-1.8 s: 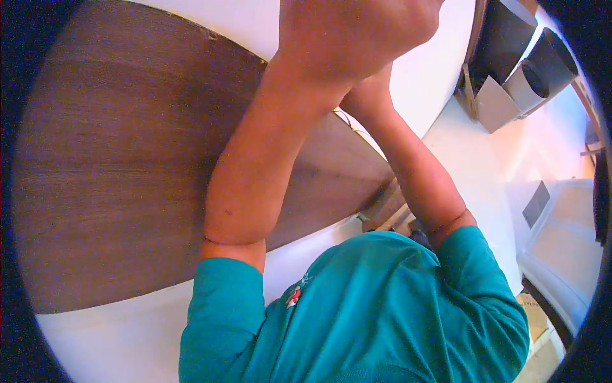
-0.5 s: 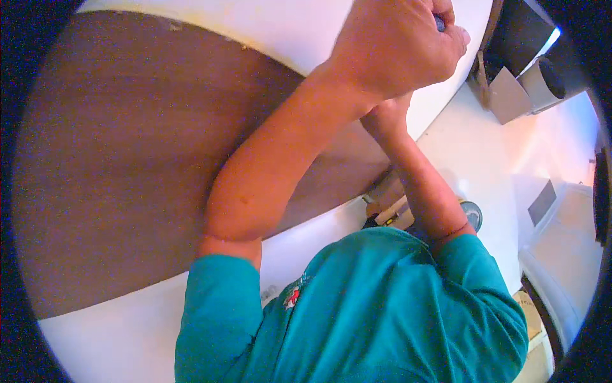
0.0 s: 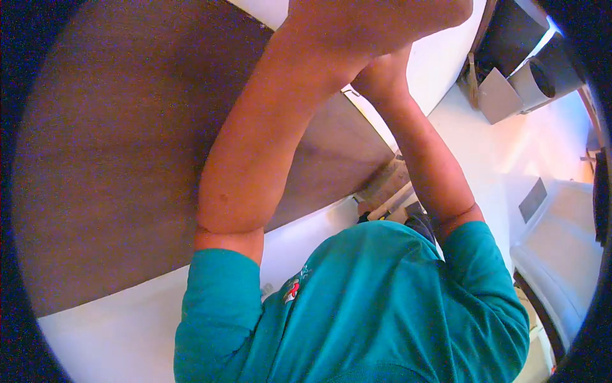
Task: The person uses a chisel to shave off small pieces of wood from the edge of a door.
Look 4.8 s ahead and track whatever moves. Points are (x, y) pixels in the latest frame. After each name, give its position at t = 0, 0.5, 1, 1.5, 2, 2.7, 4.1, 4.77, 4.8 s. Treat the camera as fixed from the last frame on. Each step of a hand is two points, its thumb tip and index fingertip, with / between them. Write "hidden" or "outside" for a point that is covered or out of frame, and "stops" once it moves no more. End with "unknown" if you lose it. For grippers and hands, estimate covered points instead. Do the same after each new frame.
blue-handled chisel: hidden hidden hidden (453, 143) (354, 199) (336, 204) outside hidden hidden
left hand: outside outside (446, 48)/(429, 47) (472, 156)/(459, 145) (373, 196)/(363, 197) (348, 203)/(339, 203) unknown
right hand: (327, 36)/(345, 11) (335, 49)/(361, 23) (354, 46)/(367, 29) (403, 172)/(410, 146) (372, 97)/(365, 75) (375, 175)/(380, 172) unknown

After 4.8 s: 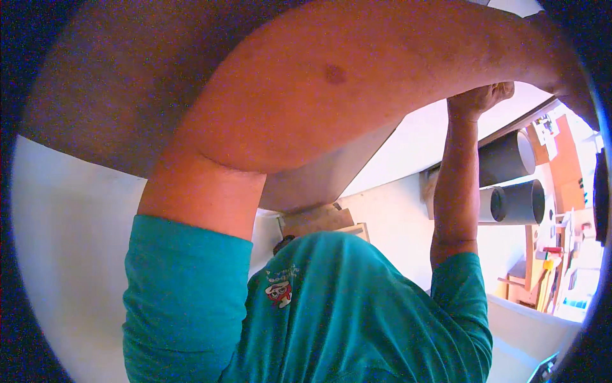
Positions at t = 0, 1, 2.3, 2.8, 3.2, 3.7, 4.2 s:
blue-handled chisel: hidden (479, 174) (396, 174) (398, 167) (394, 165) (383, 148) (373, 152)
left hand: (574, 157)/(567, 119) (446, 291)/(460, 270) (410, 156)/(406, 158) (402, 142)/(404, 139) (407, 141)/(395, 145) (395, 127)/(383, 134) (382, 148)/(365, 151)
right hand: (465, 53)/(469, 57) (486, 181)/(458, 151) (390, 201)/(384, 193) (393, 200)/(394, 187) (391, 190)/(389, 184) (367, 157)/(371, 156) (371, 162)/(375, 160)

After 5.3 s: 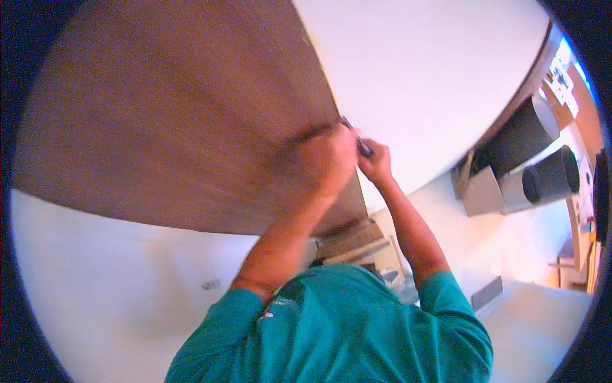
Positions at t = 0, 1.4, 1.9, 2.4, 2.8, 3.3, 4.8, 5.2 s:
blue-handled chisel: (358, 140) (369, 137) (374, 132) (365, 141) (379, 138) (372, 177) (358, 157) (358, 155)
left hand: (351, 132)/(345, 140) (174, 156)/(153, 149) unknown
right hand: (360, 150)/(362, 146) (345, 151)/(351, 139) (347, 142)/(359, 135) (347, 134)/(362, 130) (353, 138)/(365, 134) (355, 176)/(356, 169) (349, 138)/(352, 128) (350, 138)/(353, 134)

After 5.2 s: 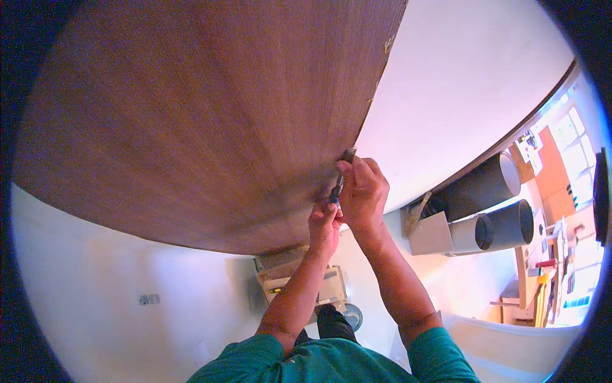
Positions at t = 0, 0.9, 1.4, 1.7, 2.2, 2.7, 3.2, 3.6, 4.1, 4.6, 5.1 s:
blue-handled chisel: (339, 184) (342, 179) (341, 177) (339, 177) (342, 176) (342, 176) (346, 171) (347, 170) (347, 160) (348, 159) (390, 107)
left hand: (332, 202)/(333, 203) (333, 198)/(335, 199) (320, 194)/(333, 197) (324, 195)/(333, 202) (324, 194)/(334, 202) (326, 193)/(334, 200) (328, 191)/(337, 195) (328, 190)/(337, 193) (327, 185)/(338, 189) (327, 183)/(336, 189) (333, 187)/(343, 193)
right hand: (344, 165)/(346, 162) (347, 157)/(349, 157) (347, 157)/(351, 156) (347, 155)/(353, 153) (348, 154)/(355, 151) (350, 151)/(359, 153) (353, 146)/(360, 149) (353, 142)/(362, 147) (355, 133)/(363, 134) (360, 124)/(365, 127) (374, 119)/(382, 115)

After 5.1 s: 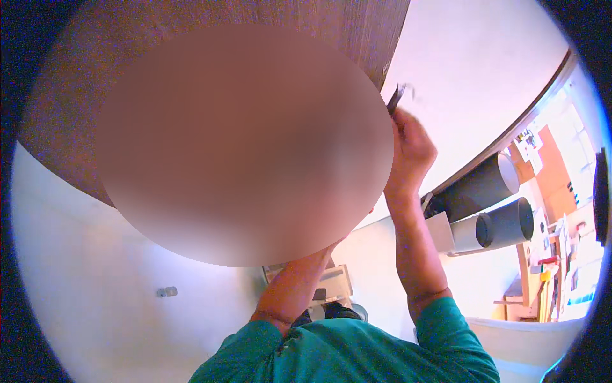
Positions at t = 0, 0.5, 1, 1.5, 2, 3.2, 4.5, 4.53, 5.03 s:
blue-handled chisel: (393, 105) (348, 168) (350, 165) (351, 163) (353, 153) (353, 156) (371, 121) (371, 119) (366, 118)
left hand: (344, 178)/(352, 185) (331, 192)/(341, 194) (330, 185)/(341, 189) (333, 181)/(344, 186) (338, 173)/(347, 182) (338, 190)/(342, 195) (351, 160)/(356, 167) (351, 159)/(357, 167) (350, 165)/(353, 175)
right hand: (380, 114)/(386, 112) (353, 146)/(360, 144) (356, 139)/(363, 135) (357, 132)/(364, 128) (361, 120)/(368, 118) (360, 130)/(368, 125) (382, 75)/(388, 72) (383, 74)/(389, 71) (376, 79)/(381, 75)

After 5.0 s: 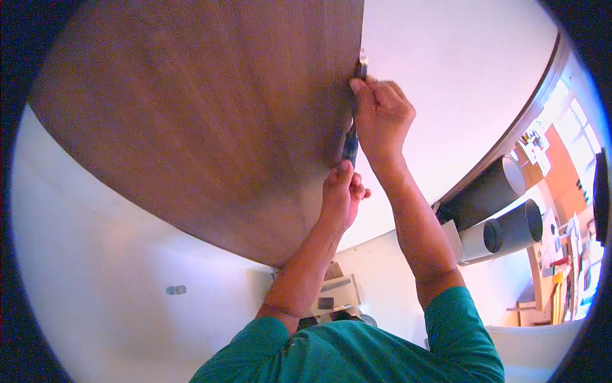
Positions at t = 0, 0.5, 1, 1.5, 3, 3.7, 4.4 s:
blue-handled chisel: (355, 120) (359, 108) (364, 113) (360, 95) (367, 64) (361, 84) (370, 62)
left hand: (345, 164)/(350, 174) (349, 153)/(355, 164) (354, 151)/(360, 163) (352, 143)/(358, 154) (352, 115)/(367, 134) (349, 130)/(358, 145) (357, 108)/(375, 129)
right hand: (357, 84)/(361, 79) (360, 64)/(366, 60) (365, 70)/(371, 68) (359, 51)/(364, 50) (361, 10)/(368, 14) (362, 32)/(368, 34) (365, 0)/(374, 2)

